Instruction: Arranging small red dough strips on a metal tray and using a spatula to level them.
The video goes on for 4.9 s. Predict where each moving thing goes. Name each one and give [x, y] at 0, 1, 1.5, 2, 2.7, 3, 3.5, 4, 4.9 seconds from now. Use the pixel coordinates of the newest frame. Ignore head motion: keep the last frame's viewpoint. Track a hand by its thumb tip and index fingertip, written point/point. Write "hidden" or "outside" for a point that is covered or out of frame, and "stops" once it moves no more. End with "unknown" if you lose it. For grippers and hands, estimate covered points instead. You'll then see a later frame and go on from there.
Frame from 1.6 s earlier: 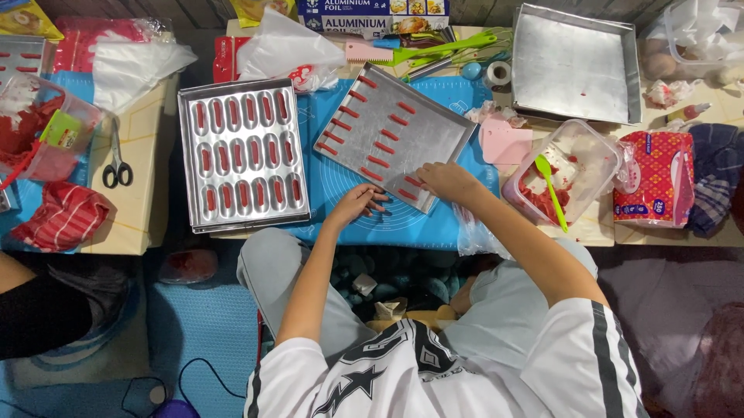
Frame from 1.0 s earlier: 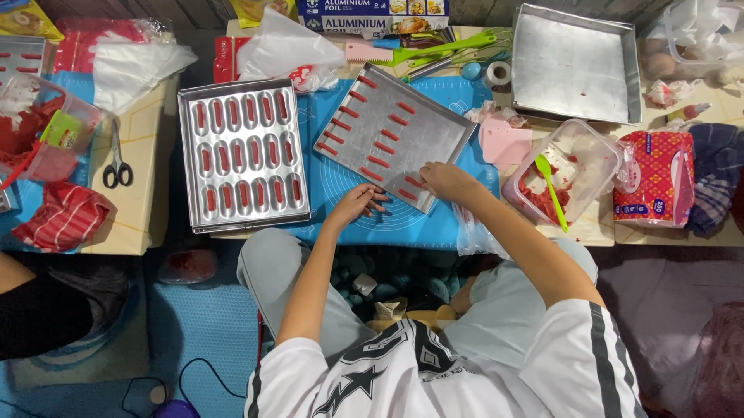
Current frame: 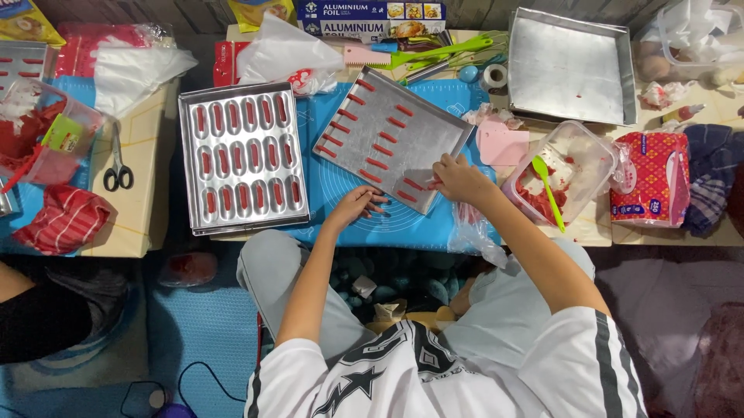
clear piping bag with red dough: [467, 214] [473, 220] [478, 226] [468, 226] [468, 229] [470, 228] [467, 230] [462, 236] [455, 241]
pink plastic dough scraper: [505, 145] [505, 145] [505, 145] [505, 145] [505, 145] [503, 143] [478, 153] [463, 201] [460, 200]
clear plastic tub of red dough with green spatula: [561, 175] [561, 175] [561, 175] [561, 175] [576, 173] stops
left hand: [369, 192]/[380, 192] [414, 224]/[421, 219] [474, 225]/[479, 198] [477, 218]/[481, 205] [474, 221]/[480, 204] [478, 220]/[479, 206] [473, 223]/[475, 203] [471, 227]/[470, 210] [461, 228]/[467, 216]
right hand: [437, 185]/[441, 174] [481, 190]/[486, 190] [494, 204]/[498, 189] [533, 206]/[533, 200] [615, 182]/[627, 153] [516, 159]/[521, 130] [495, 155]/[498, 148] [480, 206]/[475, 199] [467, 202]/[465, 198]

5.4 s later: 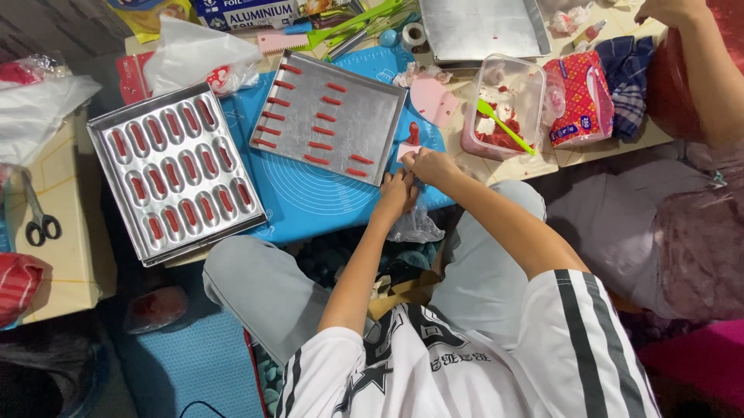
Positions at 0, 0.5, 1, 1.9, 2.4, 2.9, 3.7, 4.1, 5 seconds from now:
clear piping bag with red dough: [413, 201] [412, 203] [411, 200] [436, 161] [438, 156] [431, 163] stops
pink plastic dough scraper: [409, 153] [410, 148] [417, 129] [442, 99] stops
left hand: [415, 189]/[414, 181] [413, 189]/[408, 188] [411, 189]/[408, 190] [438, 166]/[434, 148] [327, 160]/[324, 163] [302, 155]/[302, 150] stops
right hand: [414, 156]/[410, 151] [414, 152]/[408, 146] [439, 129]/[425, 122] [419, 100]/[420, 86] [383, 112]/[399, 119] [372, 135]/[388, 130] [370, 136]/[383, 130] [369, 134]/[382, 130] [376, 137]/[384, 132]

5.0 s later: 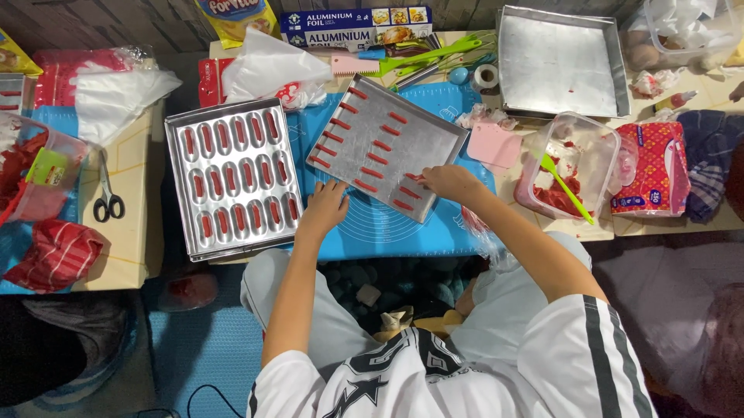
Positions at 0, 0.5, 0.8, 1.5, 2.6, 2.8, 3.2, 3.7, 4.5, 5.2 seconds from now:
right hand: [423, 183]/[432, 179] [424, 182]/[435, 183] [425, 181]/[436, 185] [425, 185]/[434, 185] [430, 157]/[438, 157] [425, 158]/[438, 159] [421, 163]/[434, 163] [421, 162]/[432, 163] [426, 166]/[433, 164] [428, 168]/[439, 171]

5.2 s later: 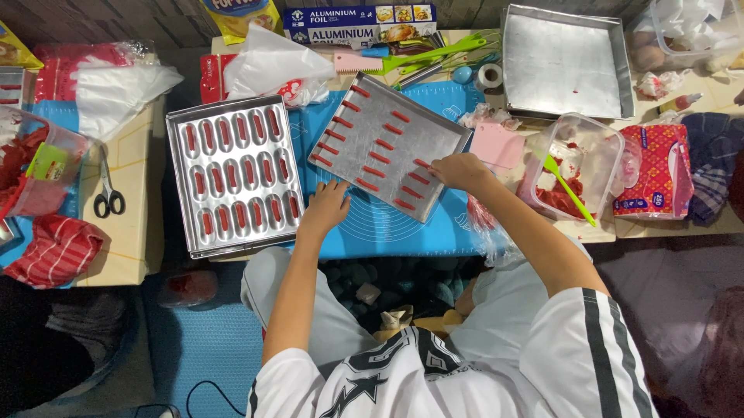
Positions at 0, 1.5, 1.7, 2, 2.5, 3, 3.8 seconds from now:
clear piping bag with red dough: [480, 211] [491, 223] [490, 228] [479, 238] [454, 233] [446, 235] [445, 249]
pink plastic dough scraper: [498, 145] [498, 145] [498, 145] [494, 146] [502, 148] [475, 187] [447, 192]
left hand: [346, 197]/[347, 186] [467, 245]/[471, 229] [491, 226]/[480, 193] [498, 220]/[493, 207] [476, 208]/[482, 217] [466, 212]/[472, 217] [465, 227]/[472, 223]
right hand: [431, 168]/[442, 171] [490, 172]/[500, 172] [489, 186]/[495, 184] [498, 160]/[508, 134] [513, 150]/[517, 114] [501, 189]/[494, 183] [461, 203]/[454, 190]

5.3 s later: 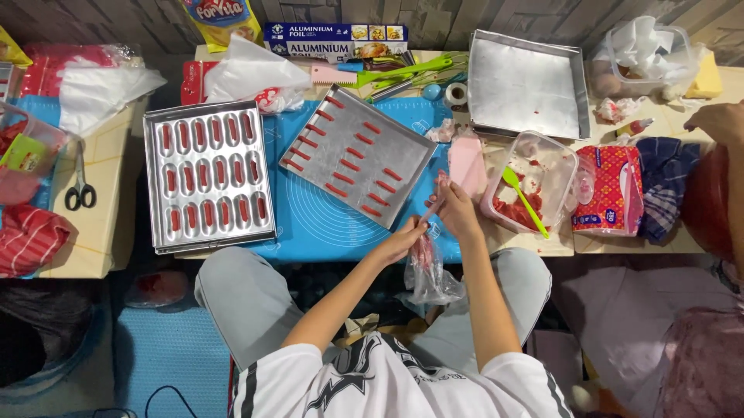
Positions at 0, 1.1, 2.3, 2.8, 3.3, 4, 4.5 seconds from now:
clear piping bag with red dough: [425, 244] [426, 208] stops
left hand: [428, 224]/[428, 225] [290, 162]/[285, 145] [303, 179]/[303, 160] stops
right hand: [444, 180]/[439, 180] [395, 159]/[409, 162] [389, 160]/[399, 161] [390, 160]/[399, 163] [397, 161]/[400, 166] [397, 162]/[405, 170] [399, 165]/[411, 173]

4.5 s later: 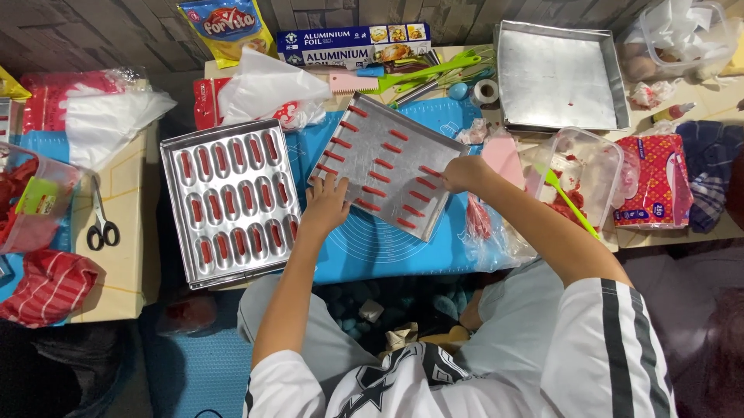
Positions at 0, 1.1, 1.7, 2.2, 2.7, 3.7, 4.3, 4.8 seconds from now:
clear piping bag with red dough: [478, 216] [497, 230] [510, 233] [527, 242] [507, 243] [514, 223] [502, 212] [491, 210]
left hand: [347, 202]/[347, 182] [479, 287]/[480, 255] [460, 235]/[465, 227] [502, 240]/[508, 250] [483, 249]/[481, 249] [461, 223]/[445, 200] [462, 224]/[446, 198] [453, 220]/[435, 197]
right hand: [443, 175]/[455, 181] [521, 263]/[537, 238] [561, 228]/[556, 215] [522, 243]/[518, 232] [506, 231]/[503, 223] [562, 213]/[563, 216] [562, 219]/[585, 192] [516, 226]/[513, 223]

